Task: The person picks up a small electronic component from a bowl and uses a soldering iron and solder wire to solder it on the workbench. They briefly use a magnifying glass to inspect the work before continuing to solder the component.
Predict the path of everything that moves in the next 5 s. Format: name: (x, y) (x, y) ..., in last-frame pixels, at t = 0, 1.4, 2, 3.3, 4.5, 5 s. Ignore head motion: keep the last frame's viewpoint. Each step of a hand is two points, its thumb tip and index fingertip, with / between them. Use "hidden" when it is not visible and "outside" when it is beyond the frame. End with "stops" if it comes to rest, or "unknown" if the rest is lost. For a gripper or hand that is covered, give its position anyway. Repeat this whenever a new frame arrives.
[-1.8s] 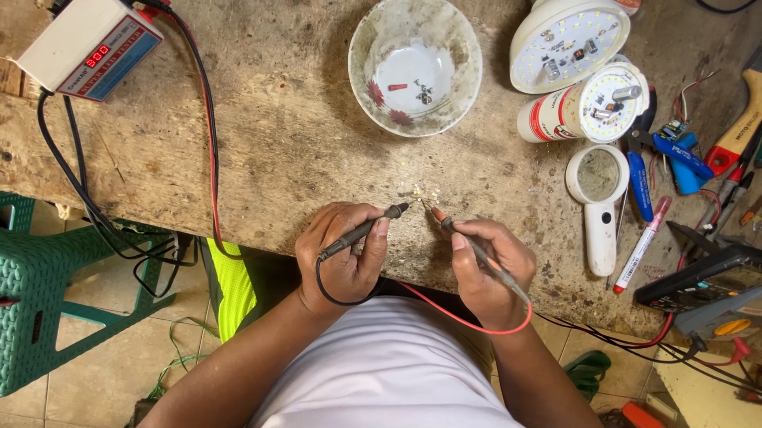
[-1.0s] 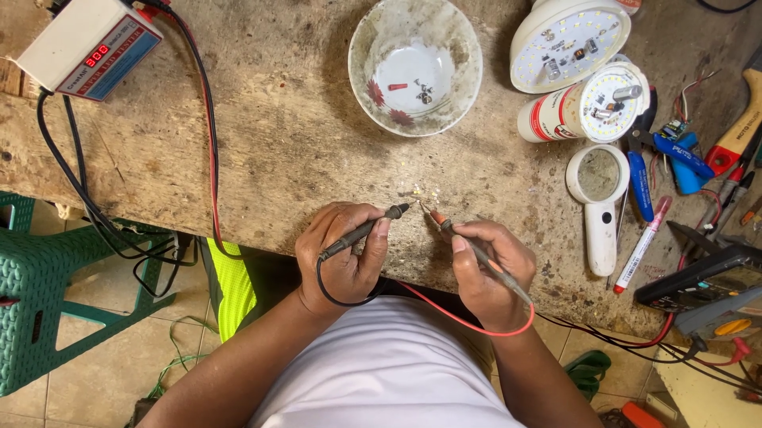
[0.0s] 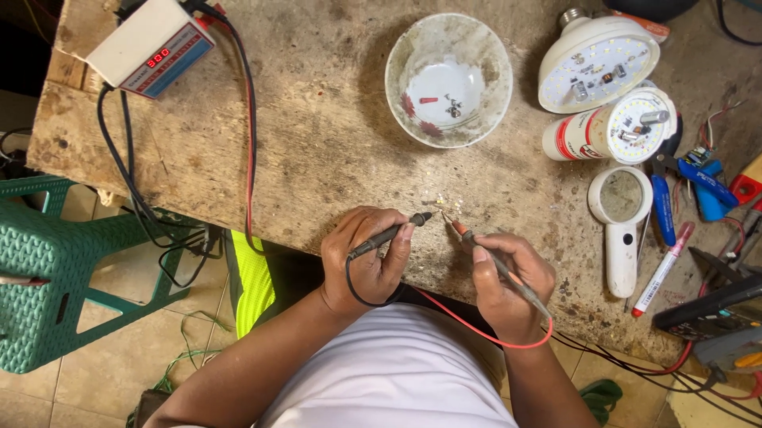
black test probe: (388, 234) (389, 231) (389, 232) (377, 230) (257, 302) (378, 239)
red-tipped test probe: (499, 266) (499, 265) (500, 265) (501, 263) (399, 310) (498, 274)
left hand: (409, 226)/(404, 221) (410, 221)/(406, 214) (411, 222)/(409, 216) (395, 220)/(394, 216) (271, 293)/(278, 278) (402, 233)/(394, 224)
right hand: (482, 251)/(478, 245) (482, 246)/(479, 242) (482, 247)/(478, 241) (483, 248)/(480, 242) (379, 308)/(374, 309) (482, 264)/(489, 239)

